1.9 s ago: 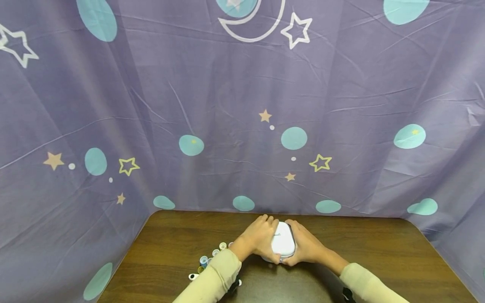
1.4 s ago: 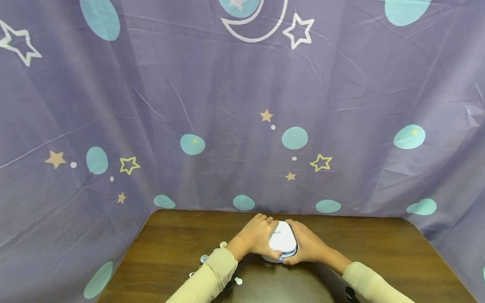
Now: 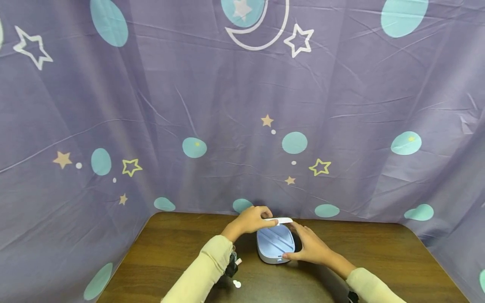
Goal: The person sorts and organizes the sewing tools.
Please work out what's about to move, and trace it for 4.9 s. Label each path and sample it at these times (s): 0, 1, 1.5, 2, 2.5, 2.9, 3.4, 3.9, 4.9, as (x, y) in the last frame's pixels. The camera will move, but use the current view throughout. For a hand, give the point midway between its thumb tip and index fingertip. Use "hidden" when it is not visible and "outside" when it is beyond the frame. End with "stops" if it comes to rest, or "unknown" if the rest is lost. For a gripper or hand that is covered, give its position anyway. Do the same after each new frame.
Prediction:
left hand: (269, 222) (257, 209) (254, 205) (252, 203) (252, 203) (251, 203) (246, 201) (235, 203) (242, 227)
right hand: (279, 238) (276, 246) stops

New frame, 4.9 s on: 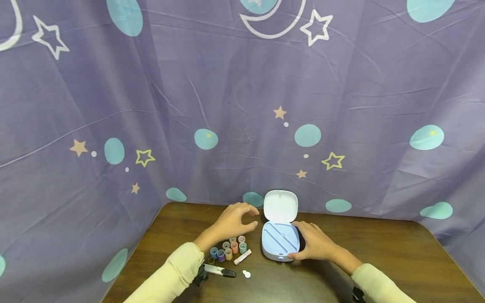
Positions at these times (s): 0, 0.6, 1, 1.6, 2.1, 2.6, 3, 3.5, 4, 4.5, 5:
blue divided insert tray: (280, 239) (280, 239) (280, 239) (284, 240) (284, 240) (284, 240) (284, 239) (281, 235) (272, 227) (241, 210) (214, 211)
left hand: (252, 220) (273, 235) (273, 240) (276, 241) (277, 242) (277, 241) (276, 239) (273, 235) (265, 226) (234, 211) (208, 211)

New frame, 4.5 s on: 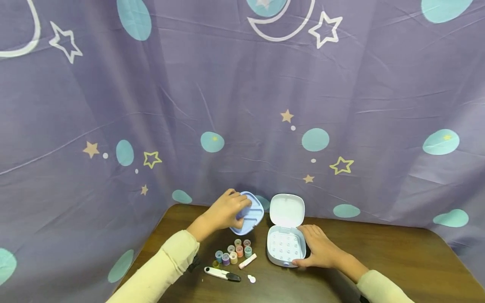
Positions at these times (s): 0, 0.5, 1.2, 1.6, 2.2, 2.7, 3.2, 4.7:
blue divided insert tray: (247, 213) (220, 213) (207, 226) (208, 230) stops
left hand: (240, 213) (214, 213) (201, 225) (202, 229) (202, 231) (202, 230) (204, 228) (245, 250)

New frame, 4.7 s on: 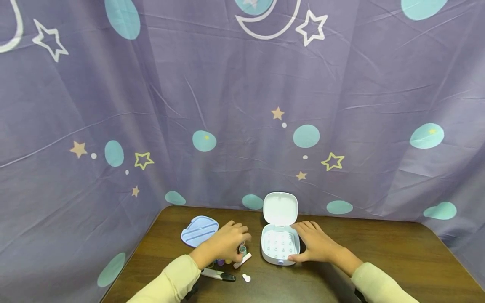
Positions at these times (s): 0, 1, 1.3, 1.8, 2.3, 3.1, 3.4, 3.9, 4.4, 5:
teal thread spool: (242, 250) (243, 252) (245, 252) (245, 251) (249, 244) (268, 225) (276, 227) (287, 232) hidden hidden
left hand: (239, 249) (238, 251) (239, 254) (239, 251) (243, 242) (261, 224) (271, 226) (282, 231) (284, 236) (286, 240)

